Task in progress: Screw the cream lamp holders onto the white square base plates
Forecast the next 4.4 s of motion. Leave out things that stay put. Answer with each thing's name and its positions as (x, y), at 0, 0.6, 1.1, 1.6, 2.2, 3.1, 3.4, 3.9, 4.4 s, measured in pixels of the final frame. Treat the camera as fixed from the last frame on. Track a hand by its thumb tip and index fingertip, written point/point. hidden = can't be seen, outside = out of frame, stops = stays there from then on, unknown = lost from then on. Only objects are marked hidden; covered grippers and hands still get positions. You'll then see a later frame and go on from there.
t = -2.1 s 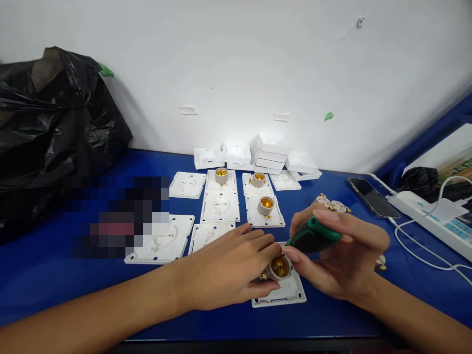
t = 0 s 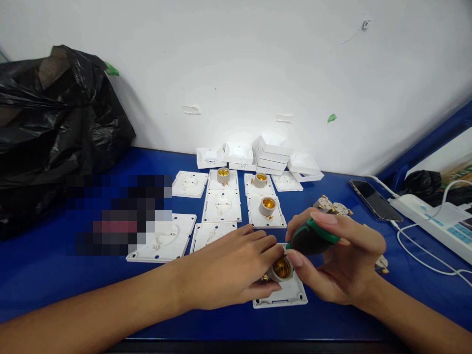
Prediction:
green and black screwdriver: (311, 238) (307, 239) (303, 239) (303, 239) (302, 242) (299, 241) stops
right hand: (291, 252)/(327, 218) (285, 255)/(319, 222) (282, 253)/(310, 225) (283, 253)/(309, 225) (283, 255)/(315, 228) (282, 254)/(306, 227) (280, 255)/(305, 227) (280, 257)/(303, 227) (279, 256)/(300, 224)

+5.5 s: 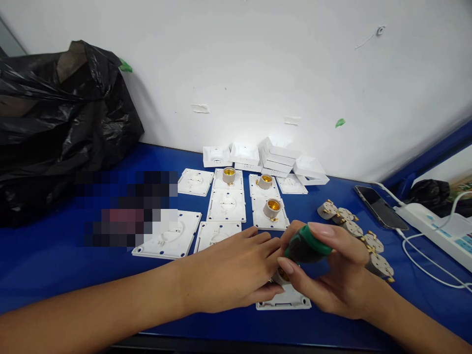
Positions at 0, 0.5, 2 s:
green and black screwdriver: (305, 246) (304, 246) (300, 254)
right hand: (287, 260)/(312, 229) (288, 260)/(310, 226) (288, 268)/(308, 242)

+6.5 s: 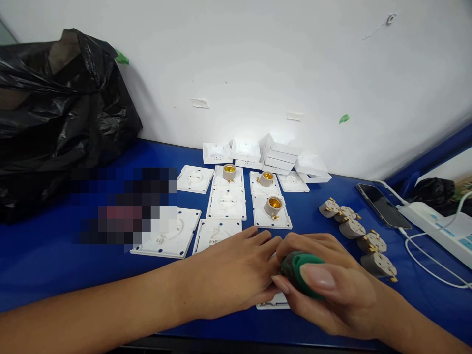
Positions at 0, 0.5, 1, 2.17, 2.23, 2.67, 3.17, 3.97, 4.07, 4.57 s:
green and black screwdriver: (301, 271) (308, 266) (325, 245) (328, 254) (326, 251) (333, 255) (349, 261) (330, 242) (338, 244) (327, 231)
white square base plate: hidden (282, 293) (284, 283) stops
right hand: (286, 278)/(268, 284) (300, 277)/(293, 261) (296, 251)/(323, 222) (302, 257)/(328, 234) (307, 260)/(335, 238) (306, 257)/(323, 239) (312, 247)/(323, 228) (304, 246)/(345, 214) (302, 243)/(337, 214) (308, 241)/(345, 204)

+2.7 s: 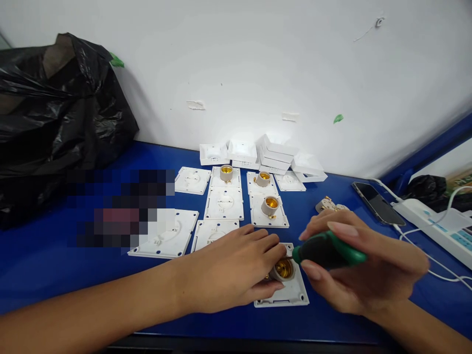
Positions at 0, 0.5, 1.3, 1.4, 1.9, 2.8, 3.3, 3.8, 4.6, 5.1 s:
green and black screwdriver: (324, 251) (339, 257) (322, 239) (329, 241) (319, 228) (320, 231) (340, 231) (388, 227) (345, 194) (329, 205)
cream lamp holder with brass socket: (283, 269) (283, 270) (283, 268) (282, 269) (282, 269) (282, 264) (281, 264) (280, 261) stops
white square base plate: (282, 281) (282, 281) (282, 280) (282, 281) (282, 279) (283, 276) (283, 273) (281, 269) (280, 264) (278, 270)
left hand: (285, 289)/(276, 271) (284, 291)/(274, 272) (284, 290)/(274, 272) (283, 290)/(274, 272) (284, 290)/(276, 269) (283, 285)/(278, 265) (282, 283)/(279, 260) (282, 278)/(278, 259) (283, 267)/(287, 251) (282, 272)/(279, 254)
right hand: (300, 254)/(314, 236) (305, 245)/(314, 225) (298, 244)/(332, 211) (297, 241)/(326, 211) (302, 239)/(333, 202) (314, 251)/(328, 198) (313, 241)/(359, 202) (366, 235)/(427, 187) (322, 193)/(340, 166) (312, 209)/(305, 191)

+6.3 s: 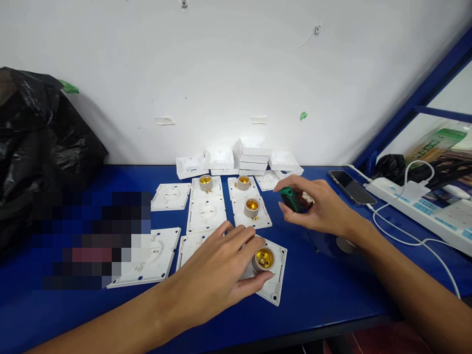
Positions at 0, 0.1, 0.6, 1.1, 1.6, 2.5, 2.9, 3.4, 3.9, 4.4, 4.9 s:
green and black screwdriver: (293, 202) (301, 193) (317, 194) (319, 202) (322, 212) hidden hidden (311, 196) (311, 207) (310, 218) (291, 228)
left hand: (269, 272)/(265, 256) (271, 271)/(267, 254) (268, 263)/(271, 253) (263, 254)/(262, 258) (266, 258)/(261, 262) (263, 252)/(255, 261) (263, 250)/(252, 260) (274, 279)/(263, 242) (267, 275)/(269, 256) (271, 287)/(266, 256) (271, 282)/(264, 263)
right hand: (282, 208)/(276, 196) (285, 197)/(286, 182) (315, 185)/(334, 168) (306, 202)/(339, 179) (311, 218)/(351, 191) unknown

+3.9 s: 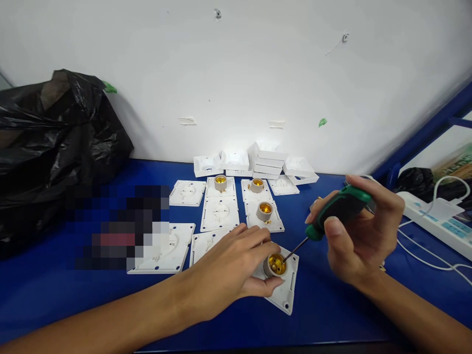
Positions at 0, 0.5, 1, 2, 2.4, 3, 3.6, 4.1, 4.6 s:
green and black screwdriver: (336, 213) (336, 224) (312, 233) (323, 234) (316, 236) (322, 239) (322, 239) (325, 243) (321, 247)
left hand: (279, 280)/(282, 261) (282, 293)/(279, 261) (283, 288)/(276, 267) (284, 294)/(281, 263) (284, 289)/(277, 268) (284, 291)/(278, 266) (287, 289)/(279, 265) (285, 291)/(276, 270) (283, 290)/(273, 277)
right hand: (323, 219)/(354, 184) (322, 235)/(357, 199) (294, 249)/(326, 208) (305, 242)/(339, 208) (299, 245)/(330, 210) (301, 248)/(334, 209) (305, 247)/(343, 214) (310, 253)/(338, 218) (305, 252)/(316, 217)

